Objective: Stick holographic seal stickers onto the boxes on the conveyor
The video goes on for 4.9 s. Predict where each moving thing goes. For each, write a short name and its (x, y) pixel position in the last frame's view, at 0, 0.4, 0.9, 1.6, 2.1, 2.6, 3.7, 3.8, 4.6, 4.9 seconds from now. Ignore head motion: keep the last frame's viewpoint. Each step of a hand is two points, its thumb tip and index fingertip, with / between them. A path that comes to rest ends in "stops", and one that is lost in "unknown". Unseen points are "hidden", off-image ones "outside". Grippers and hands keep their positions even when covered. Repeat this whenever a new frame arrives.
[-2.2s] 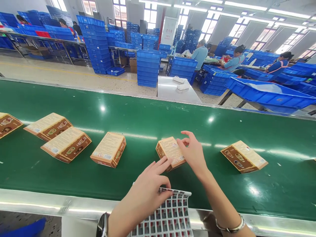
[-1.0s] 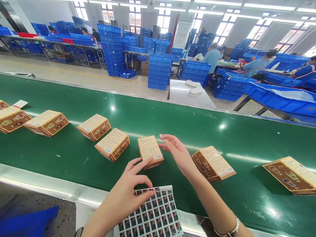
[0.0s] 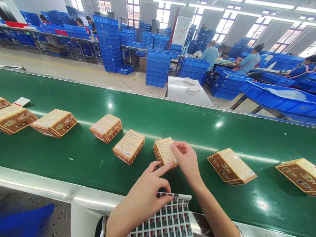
sheet of holographic stickers: (165, 217) (164, 210) (154, 213) (147, 210) (160, 208) (170, 209) (151, 209) (152, 210) (170, 213) (172, 205)
left hand: (169, 197)/(170, 203) (166, 187)/(167, 191) (159, 184)/(158, 189) (153, 188)/(152, 192) (167, 190)/(166, 192) (172, 190)/(172, 193) (153, 187)/(154, 191) (155, 187)/(156, 192) (174, 190)/(178, 196) (173, 186)/(175, 186)
right hand: (172, 144)/(173, 147) (182, 143)/(183, 140) (170, 184)/(164, 188) (165, 139)/(164, 141) (173, 141)/(173, 144) (180, 130)/(180, 127) (176, 150)/(175, 154) (176, 146)/(174, 149) (189, 143)/(195, 141) (187, 167)/(186, 159)

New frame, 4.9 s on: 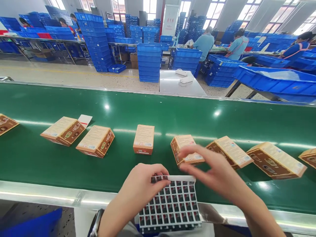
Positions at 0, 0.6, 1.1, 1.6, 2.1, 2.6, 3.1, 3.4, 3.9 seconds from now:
sheet of holographic stickers: (169, 203) (164, 215) (169, 203) (184, 203) (201, 207) (199, 216) (186, 207) (174, 210) (186, 211)
left hand: (169, 183)/(171, 183) (160, 184)/(159, 192) (165, 178)/(167, 183) (172, 173)/(177, 181) (190, 177)/(193, 184) (188, 184)/(182, 174) (174, 186)/(170, 186) (173, 188)/(173, 191) (186, 187)/(186, 191)
right hand: (182, 162)/(180, 154) (172, 181)/(165, 183) (181, 132)/(179, 134) (185, 132)/(185, 134) (198, 131)/(205, 130) (191, 174)/(183, 172) (188, 165)/(186, 168) (187, 137)/(183, 138) (194, 139)/(193, 142)

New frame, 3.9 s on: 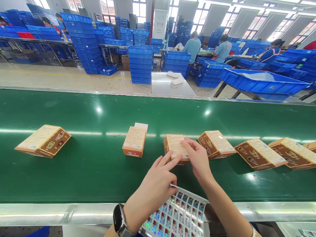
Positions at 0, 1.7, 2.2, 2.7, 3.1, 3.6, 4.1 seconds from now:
sheet of holographic stickers: (175, 214) hidden hidden (58, 210) (211, 213) (174, 195) (144, 195)
brown and cream box with open flap: (135, 142) outside hidden hidden hidden hidden hidden

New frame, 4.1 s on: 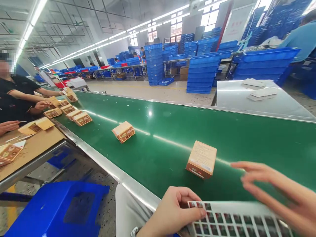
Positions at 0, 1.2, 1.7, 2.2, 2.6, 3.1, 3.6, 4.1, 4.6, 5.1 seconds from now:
sheet of holographic stickers: (235, 221) (242, 236) (238, 232) (233, 227) outside (173, 188) (183, 211) (195, 219) (212, 224) outside
left hand: (215, 214)/(205, 210) (244, 223)/(246, 232) unknown
right hand: (242, 186)/(235, 177) (242, 160)/(244, 168) unknown

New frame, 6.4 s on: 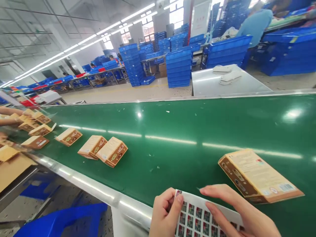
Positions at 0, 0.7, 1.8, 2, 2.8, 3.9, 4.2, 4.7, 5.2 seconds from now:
sheet of holographic stickers: (205, 217) (224, 236) outside outside outside outside outside outside outside
left hand: (183, 193)/(182, 209) (193, 192)/(191, 208) (194, 193)/(190, 207) (194, 196)/(192, 211) (165, 209)/(167, 222) (208, 228)/outside (197, 220)/outside (199, 228)/outside (182, 220)/(180, 233)
right hand: (211, 203)/(205, 195) (213, 194)/(204, 177) (211, 194)/(201, 178) (212, 195)/(201, 179) (188, 169)/(187, 150) (199, 162)/(204, 161) (211, 174)/(206, 172) (198, 213)/(195, 219) (207, 167)/(206, 170)

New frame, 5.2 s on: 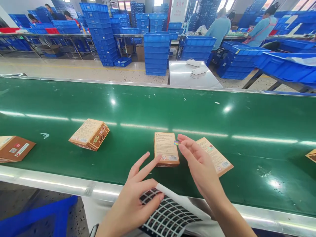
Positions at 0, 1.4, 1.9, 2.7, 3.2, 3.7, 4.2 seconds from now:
sheet of holographic stickers: (170, 214) (222, 217) (196, 211) (193, 216) (197, 207) (195, 201) (208, 202)
left hand: (158, 191)/(156, 201) (210, 192)/(210, 200) (164, 179)/(158, 171) (173, 188)/(173, 199) (179, 179)/(178, 191) (176, 178)/(180, 184) (191, 180)/(200, 183)
right hand: (180, 143)/(178, 146) (221, 135)/(228, 131) (206, 181)/(203, 177) (184, 191)/(188, 199) (190, 176)/(186, 177) (200, 133)/(195, 131) (201, 130)/(197, 132)

